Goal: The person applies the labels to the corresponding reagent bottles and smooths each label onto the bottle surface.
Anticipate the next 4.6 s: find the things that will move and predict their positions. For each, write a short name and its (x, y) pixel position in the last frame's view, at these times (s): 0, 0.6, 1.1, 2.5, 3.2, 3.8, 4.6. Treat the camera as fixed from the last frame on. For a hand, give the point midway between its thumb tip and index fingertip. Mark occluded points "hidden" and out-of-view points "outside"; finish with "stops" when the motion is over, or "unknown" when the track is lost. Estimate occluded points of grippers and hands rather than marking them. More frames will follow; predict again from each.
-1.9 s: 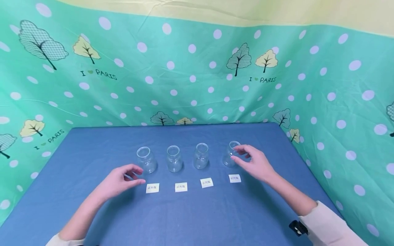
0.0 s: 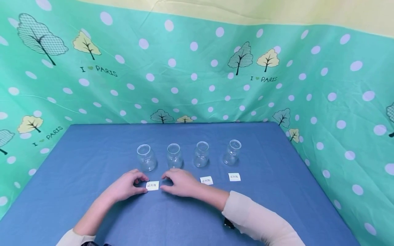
white printed label: (153, 185) (153, 186) (154, 184) (166, 179) (166, 182) (167, 180) (173, 171)
left hand: (145, 188) (144, 189) (145, 187) (157, 186) (161, 185) (161, 184) (159, 183)
right hand: (157, 185) (153, 187) (154, 186) (163, 183) (163, 185) (165, 182) (176, 173)

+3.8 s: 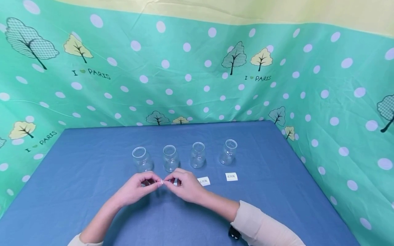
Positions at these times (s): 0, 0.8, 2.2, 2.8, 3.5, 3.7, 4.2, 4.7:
white printed label: (163, 182) (169, 173) (179, 173) (179, 174) (176, 175) stops
translucent label backing paper: hidden (163, 177) (155, 190) stops
left hand: (157, 186) (155, 185) (145, 197) (142, 198) (151, 187) (154, 184) (164, 181) (166, 177)
right hand: (161, 184) (171, 175) (182, 172) (182, 174) (179, 175) (177, 176) (176, 177) (174, 181)

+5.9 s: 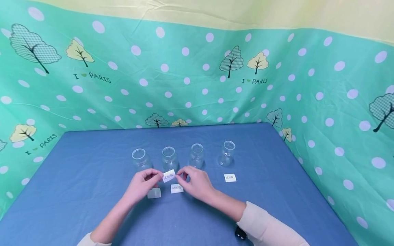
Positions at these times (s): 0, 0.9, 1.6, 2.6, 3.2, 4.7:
white printed label: (169, 176) (163, 177) (156, 177) (142, 174) (141, 172) (141, 170)
left hand: (160, 176) (155, 180) (147, 181) (133, 177) (132, 175) (130, 167)
right hand: (174, 178) (166, 178) (158, 179) (144, 175) (143, 173) (143, 165)

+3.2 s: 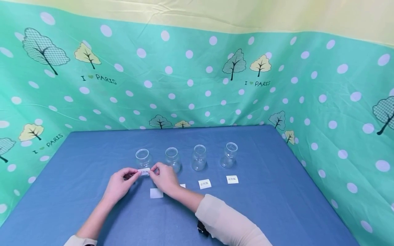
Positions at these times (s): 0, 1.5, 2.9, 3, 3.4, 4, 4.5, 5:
left hand: (136, 174) (134, 166) (134, 165) (134, 165) (135, 168) (135, 167) (134, 169) (141, 177)
right hand: (146, 173) (147, 165) (147, 163) (148, 164) (147, 166) (147, 166) (148, 168) (151, 177)

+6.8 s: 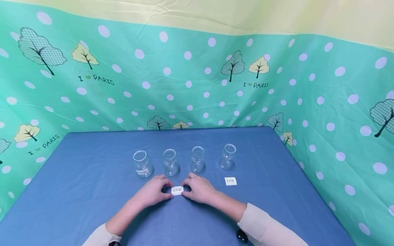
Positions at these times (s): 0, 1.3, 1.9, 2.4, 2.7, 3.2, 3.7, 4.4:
white printed label: (177, 191) (179, 183) (180, 181) (178, 178) (176, 179) (177, 183) (177, 182) (183, 174)
left hand: (170, 193) (170, 189) (170, 187) (170, 185) (170, 185) stops
right hand: (178, 193) (180, 186) (181, 185) (178, 183) (175, 185) (175, 186) (175, 185) (185, 176)

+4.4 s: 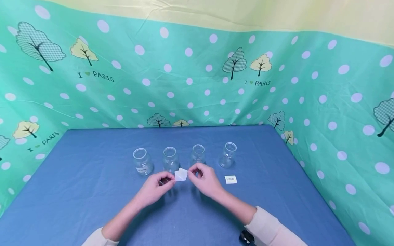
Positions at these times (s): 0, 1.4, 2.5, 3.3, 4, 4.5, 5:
translucent label backing paper: (179, 177) (181, 186) stops
left hand: (173, 183) (173, 193) (169, 186) (175, 181) (175, 179) (175, 179) (171, 179)
right hand: (186, 175) (193, 170) (191, 173) (186, 179) (181, 183) (179, 184) (183, 179)

